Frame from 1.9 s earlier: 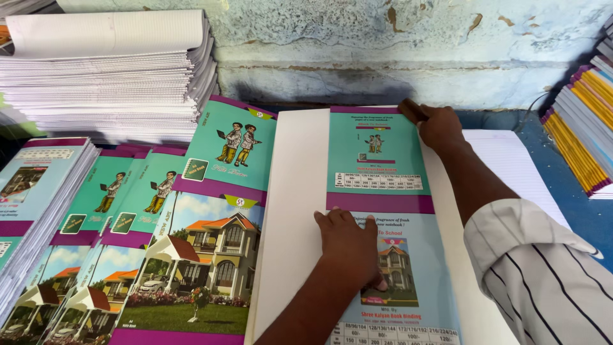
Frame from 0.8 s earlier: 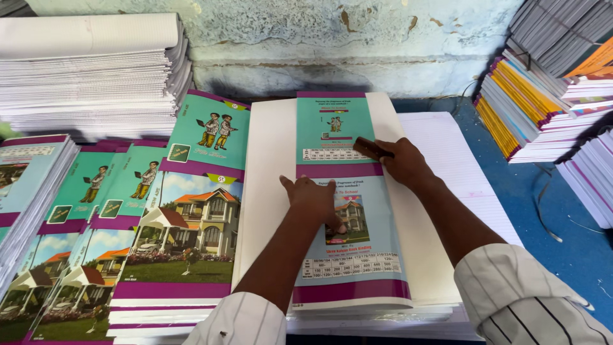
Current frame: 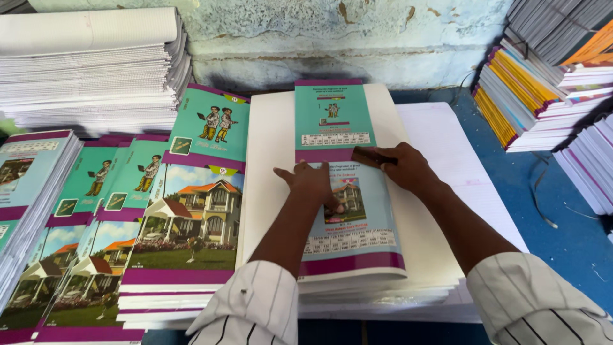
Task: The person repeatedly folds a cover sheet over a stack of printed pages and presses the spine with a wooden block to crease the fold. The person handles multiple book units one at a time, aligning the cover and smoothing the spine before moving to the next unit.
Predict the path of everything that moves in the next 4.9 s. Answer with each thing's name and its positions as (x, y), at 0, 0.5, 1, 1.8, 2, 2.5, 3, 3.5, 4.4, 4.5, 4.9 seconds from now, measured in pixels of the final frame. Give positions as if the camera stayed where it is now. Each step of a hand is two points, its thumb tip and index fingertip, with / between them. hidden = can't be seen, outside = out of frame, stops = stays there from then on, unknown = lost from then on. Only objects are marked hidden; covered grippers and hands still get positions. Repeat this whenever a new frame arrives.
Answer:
dark wooden block: (374, 158) (379, 193) (385, 224) (399, 259) (402, 268) (422, 222) (469, 226) (467, 222) (462, 218) stops
printed notebook cover sheet: (340, 165) (339, 164) (340, 165) (339, 167) (337, 166) (338, 164) (340, 167) (336, 166) (299, 168) (292, 167) (281, 119)
left hand: (339, 215)/(322, 165) (339, 215)/(317, 165) (339, 215)/(316, 165) (340, 216)/(317, 166) (337, 213)/(316, 168) (338, 212)/(316, 167) (349, 200)/(339, 175) (392, 212)/(354, 173) (338, 202)/(322, 200) (325, 201)/(311, 200) (286, 176)/(275, 179)
right hand: (386, 167)/(376, 149) (394, 201)/(379, 182) (402, 231)/(384, 213) (422, 266)/(396, 247) (421, 274)/(397, 254) (431, 233)/(422, 211) (481, 228)/(477, 210) (460, 222)/(471, 217) (438, 225)/(439, 217) stops

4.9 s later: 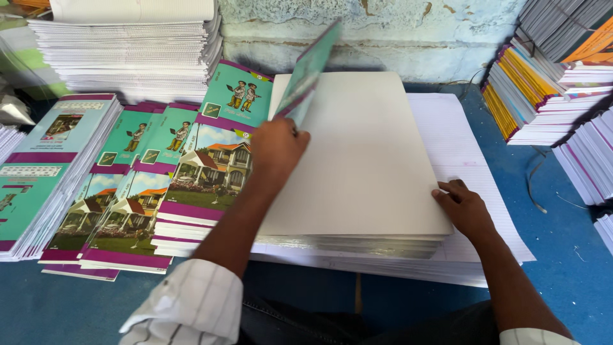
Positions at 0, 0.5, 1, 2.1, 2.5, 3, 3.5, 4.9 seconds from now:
printed notebook cover sheet: (302, 84) (240, 118) (227, 136) stops
printed notebook cover sheet: (347, 147) (347, 147) (347, 147) (346, 146) (346, 143) (349, 145) (371, 150) (386, 154)
left hand: (303, 134)/(293, 137) (227, 115)/(219, 117) (205, 154)/(188, 146) (279, 187)/(262, 182) (272, 171)/(260, 176) (279, 176)/(270, 178) (301, 183)/(283, 181) (317, 179)/(319, 172)
right hand: (434, 193)/(436, 187) (433, 192)/(435, 187) (435, 191)/(435, 188) (430, 190)/(437, 177) (438, 184)/(438, 180) (436, 194)/(441, 181) (468, 171)/(459, 166) (421, 151)/(416, 129)

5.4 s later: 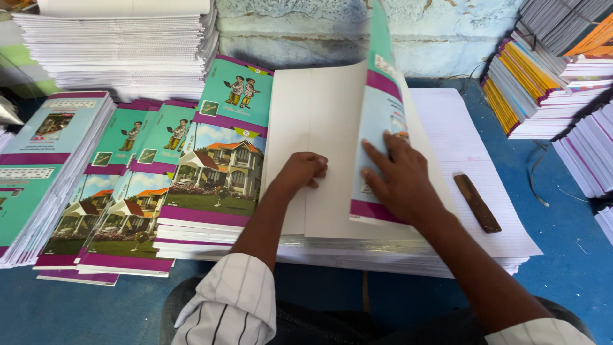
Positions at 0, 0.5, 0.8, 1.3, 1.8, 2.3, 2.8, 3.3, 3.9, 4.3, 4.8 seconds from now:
printed notebook cover sheet: (378, 139) (355, 126) (348, 124) (346, 124) (349, 127) (348, 130) stops
left hand: (323, 160)/(327, 163) (318, 138)/(325, 158) (321, 151)/(320, 158) (318, 150)/(321, 157) (320, 154)/(312, 163) (319, 159)/(303, 155) (318, 159)/(304, 155) (313, 160)/(304, 156) (322, 159)/(319, 150) (333, 168)/(323, 152) (337, 169)/(332, 149)
right hand: (366, 172)/(367, 144) (329, 190)/(327, 163) (329, 183)/(327, 159) (355, 130)/(367, 105) (357, 137)/(368, 111) (355, 141)/(364, 114) (354, 144)/(364, 117) (354, 144)/(364, 117) (354, 148)/(365, 120) (354, 151)/(364, 125) (353, 155)/(364, 130)

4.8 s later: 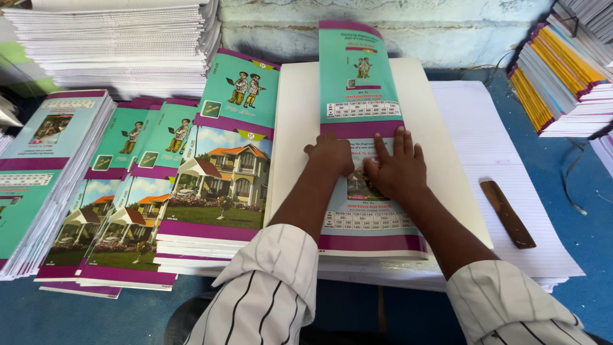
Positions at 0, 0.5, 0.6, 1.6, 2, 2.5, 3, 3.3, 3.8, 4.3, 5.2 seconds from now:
dark wooden block: (507, 214) (507, 214) (507, 214) (506, 211) (482, 166) (400, 176) (403, 153) (397, 129) (393, 87) (394, 65) (392, 63)
left hand: (349, 177)/(343, 153) (355, 178)/(353, 151) (358, 179)/(352, 151) (366, 190)/(351, 149) (367, 190)/(352, 145) stops
right hand: (367, 160)/(379, 133) (368, 161)/(378, 137) (371, 160)/(379, 137) (499, 218)/(512, 211) (480, 170)/(487, 169) (413, 184)/(396, 166) (413, 163)/(401, 145) (409, 140)/(399, 123) (401, 103)/(398, 87) (399, 83)/(402, 65) (397, 80)/(399, 63)

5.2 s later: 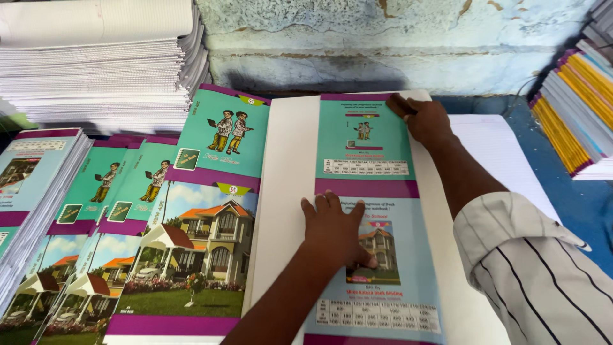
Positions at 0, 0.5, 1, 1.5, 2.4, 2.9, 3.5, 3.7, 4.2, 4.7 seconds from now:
dark wooden block: (401, 107) (414, 172) (444, 271) (450, 277) outside outside outside outside (565, 342) outside
printed notebook cover sheet: (370, 199) (371, 203) (372, 206) (370, 199) (368, 195) (369, 195) (370, 194) (370, 193) (372, 198) (354, 199)
left hand: (373, 270)/(357, 200) (372, 265)/(360, 199) (372, 262)/(346, 195) (372, 252)/(344, 189) (370, 247)/(344, 186) (371, 246)/(344, 188) (371, 243)/(344, 187) (371, 242)/(345, 186) (428, 252)/(385, 211) (414, 245)/(387, 242)
right hand: (406, 118)/(408, 98) (413, 166)/(410, 143) (425, 223)/(416, 196) (428, 224)/(419, 200) (440, 290)/(419, 265) (451, 341)/(426, 313) (474, 329)/(452, 296) (512, 285)/(502, 250) (528, 286)/(524, 259) (517, 276)/(519, 259)

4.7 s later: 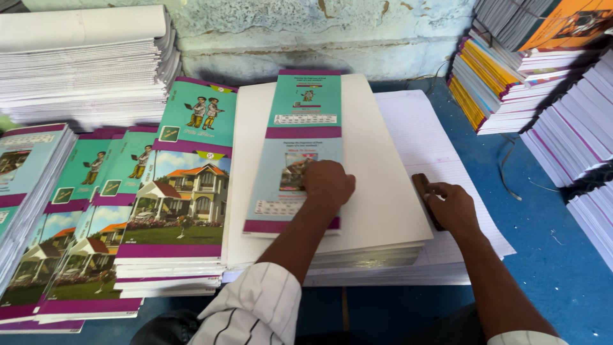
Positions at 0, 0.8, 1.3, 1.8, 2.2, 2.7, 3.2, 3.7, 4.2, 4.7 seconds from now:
dark wooden block: (428, 200) (415, 192) stops
printed notebook cover sheet: (302, 144) (234, 101) (192, 144) (188, 157) stops
printed notebook cover sheet: (369, 153) (369, 153) (369, 153) (369, 153) (369, 153) (314, 159) (315, 156) (321, 157) (335, 156) (358, 157)
left hand: (350, 177)/(333, 181) (232, 131)/(225, 141) (163, 147)/(157, 152) (168, 184)/(150, 172) (263, 204)/(236, 188) (269, 208)/(239, 189) (262, 195)/(234, 187) (248, 187)/(244, 193) (261, 187)/(251, 193) (279, 186)/(268, 187)
right hand: (427, 196)/(429, 185) (422, 198)/(422, 189) (422, 184)/(417, 181) (403, 194)/(408, 187) (395, 199)/(410, 187) (404, 191)/(415, 171) (411, 187)/(412, 178) (412, 192)/(418, 182) (427, 187)/(430, 175) (456, 160)/(440, 156)

